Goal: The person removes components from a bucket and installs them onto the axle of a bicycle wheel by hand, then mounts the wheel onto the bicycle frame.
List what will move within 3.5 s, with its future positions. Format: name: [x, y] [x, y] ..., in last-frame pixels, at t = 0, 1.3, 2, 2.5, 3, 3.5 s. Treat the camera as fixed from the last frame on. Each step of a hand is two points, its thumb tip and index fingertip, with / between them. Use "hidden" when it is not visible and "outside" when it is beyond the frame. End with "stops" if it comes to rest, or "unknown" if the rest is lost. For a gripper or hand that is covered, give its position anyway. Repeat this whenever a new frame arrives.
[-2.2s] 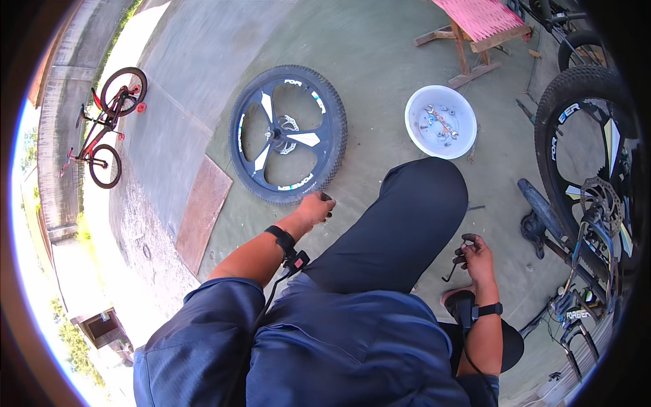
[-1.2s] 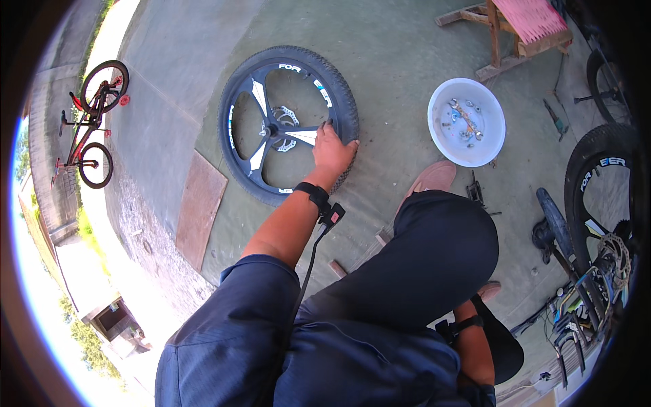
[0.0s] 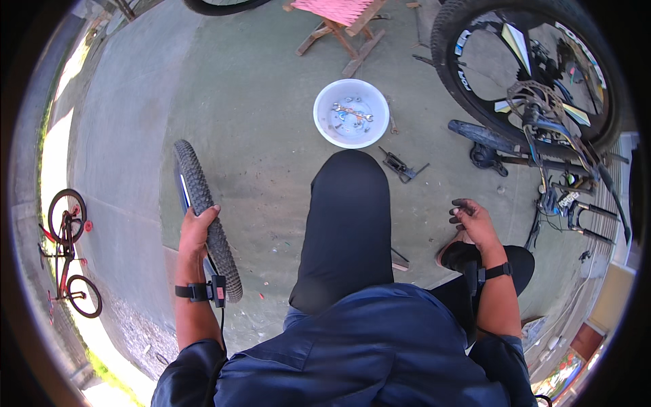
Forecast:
black three-spoke bicycle wheel: [206, 221] [236, 186] [254, 187] [227, 186] [212, 203] [211, 201]
left hand: [215, 208]/[211, 208] [185, 169]/[171, 147] [211, 153]/[185, 137] [165, 172]/[144, 158] [130, 199]/[114, 190] [128, 193]/[114, 185]
right hand: [455, 212]/[453, 205] [486, 230]/[488, 219] [488, 235]/[490, 223] [413, 164]/[416, 163] [389, 137]/[398, 134] [389, 134]/[390, 135]

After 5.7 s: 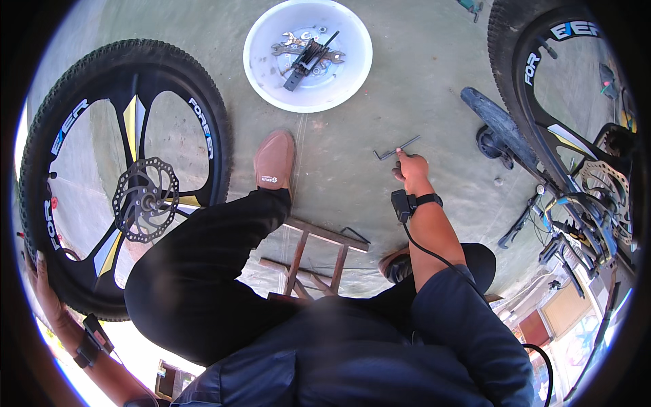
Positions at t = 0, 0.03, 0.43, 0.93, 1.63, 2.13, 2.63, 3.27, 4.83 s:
black three-spoke bicycle wheel: [130, 183] [131, 183] [130, 185] [126, 179] [124, 178] [124, 179] [123, 180] [122, 182] [130, 358]
white plastic basin: [307, 55] [307, 55] [307, 55] [307, 55] [307, 55] [307, 55] [307, 55] [307, 55] [430, 404]
black hex key: [355, 233] [355, 233] [355, 233] [355, 233] [346, 228] [348, 207] [351, 182] [312, 40] hidden
long black hex key: [398, 148] [397, 148] [386, 118] [321, 62] [321, 62] [321, 62] [321, 62] [321, 62] [426, 377]
black folding multi-tool: [306, 62] [306, 62] [306, 62] [306, 62] [306, 62] [306, 62] [306, 62] [306, 62] [422, 401]
left hand: [36, 255]/[31, 247] [36, 256]/[31, 246] [37, 257]/[33, 244] [29, 240]/[27, 230] [25, 237]/[23, 225] [27, 248]/[25, 235] unknown
right hand: [398, 147]/[400, 159] [397, 146]/[399, 157] [382, 119]/[383, 124] [422, 183]/[421, 186] [354, 230]/[358, 228] [353, 233]/[352, 232] [348, 188]/[354, 186] [331, 154]/[342, 150] [397, 389]/[401, 375]

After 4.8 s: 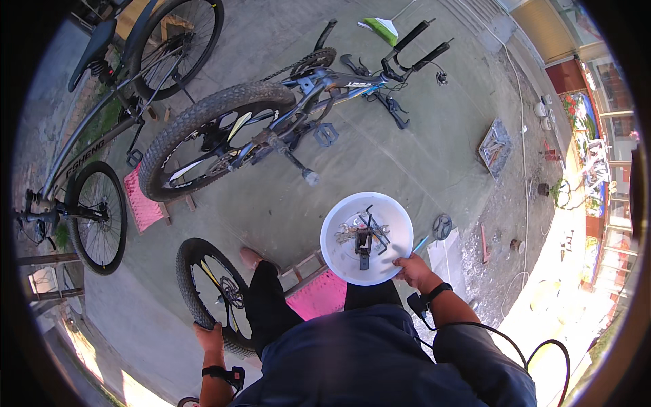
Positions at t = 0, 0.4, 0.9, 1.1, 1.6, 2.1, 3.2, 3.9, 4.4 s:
black three-spoke bicycle wheel: [218, 297] [250, 263] [321, 191] [338, 180] [358, 174] [405, 172] [428, 80] [376, 30] [375, 30]
white plastic basin: [366, 238] [446, 228] [487, 209] [496, 179] [494, 113] [492, 91] [493, 72] [475, 62] [452, 67]
long black hex key: [378, 234] [455, 229] [492, 213] [498, 183] [496, 117] [494, 94] [494, 76] [476, 67] [451, 69]
black folding multi-tool: [364, 243] [441, 233] [482, 211] [490, 182] [490, 115] [491, 94] [491, 73] [473, 63] [451, 69]
left hand: [219, 324]/[204, 321] [257, 301]/[236, 284] [343, 219]/[325, 192] [367, 196]/[348, 172] [404, 173]/[381, 159] [457, 172]/[439, 163] [464, 53]/[452, 48] [410, 20]/[394, 20] [458, 99]/[446, 104]
right hand: [395, 260]/[392, 253] [452, 260]/[450, 253] [487, 240]/[484, 235] [498, 212]/[493, 207] [503, 143]/[497, 140] [505, 114]/[500, 114] [503, 93]/[500, 93] [486, 82]/[484, 82] [462, 85]/[461, 85]

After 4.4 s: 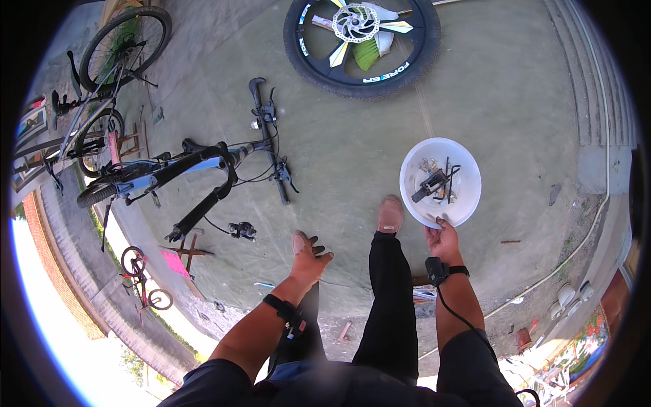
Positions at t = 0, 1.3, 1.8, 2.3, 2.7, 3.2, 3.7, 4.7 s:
white plastic basin: [440, 183] [417, 154] stops
pink woven folding stool: [181, 259] [181, 259] [181, 259] [181, 259] [187, 255] [174, 252] [193, 296] [297, 287]
black folding multi-tool: [430, 185] [409, 144] stops
left hand: [330, 254]/[315, 239] [254, 298]/[251, 288] [228, 303]/[239, 300] [195, 282]/[205, 283] [198, 274]/[205, 274] [183, 262]/[186, 262] [201, 316]/[201, 316] [289, 307]/[293, 302]
right hand: [438, 218]/[438, 215] [376, 274]/[381, 265] [300, 274]/[306, 266] [257, 277]/[266, 272] [242, 278]/[246, 276] [250, 284]/[257, 282] [273, 289]/[276, 283] [317, 242]/[319, 237]

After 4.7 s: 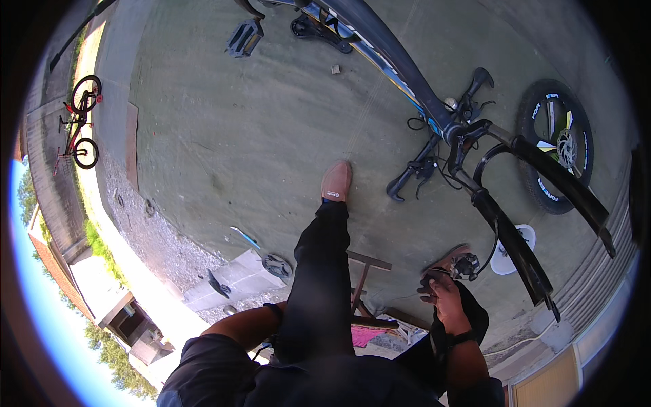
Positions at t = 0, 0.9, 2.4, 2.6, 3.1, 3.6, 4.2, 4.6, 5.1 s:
pink woven folding stool: [366, 310] [381, 268] stops
left hand: [318, 314]/[319, 307] [308, 259]/[308, 253] [413, 239]/[418, 211] [411, 245]/[414, 217] [426, 261]/[432, 233] [426, 188]/[425, 159] [421, 167]/[410, 144] [413, 159]/[402, 139] [422, 174]/[413, 164]
right hand: [432, 282]/[430, 274] [471, 239]/[469, 227] [492, 307]/[494, 300] [486, 287]/[485, 281] [498, 285]/[497, 278] [550, 271]/[552, 263] [533, 196]/[527, 196] [535, 190]/[530, 186] [537, 191]/[532, 187]

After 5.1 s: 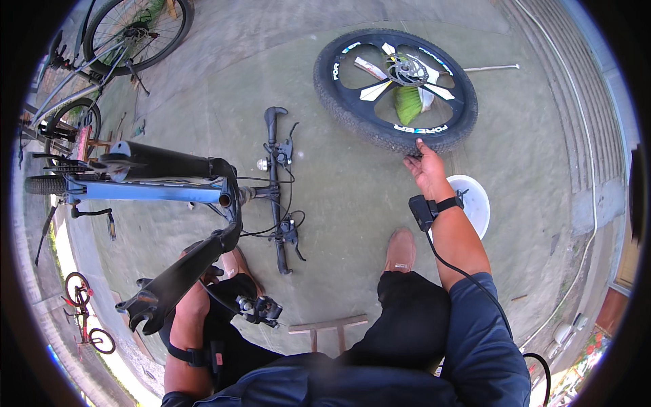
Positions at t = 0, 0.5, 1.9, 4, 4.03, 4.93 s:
black three-spoke bicycle wheel: [397, 90] [408, 105] [363, 246] [379, 214] stops
left hand: [202, 256]/[206, 250] [201, 272]/[201, 256] [203, 276]/[203, 260] [216, 277]/[215, 260] stops
right hand: [419, 139]/[416, 141] [452, 138]/[452, 143] [354, 273]/[409, 227] [415, 230]/[457, 177] [417, 230]/[458, 177] [415, 230]/[449, 175]

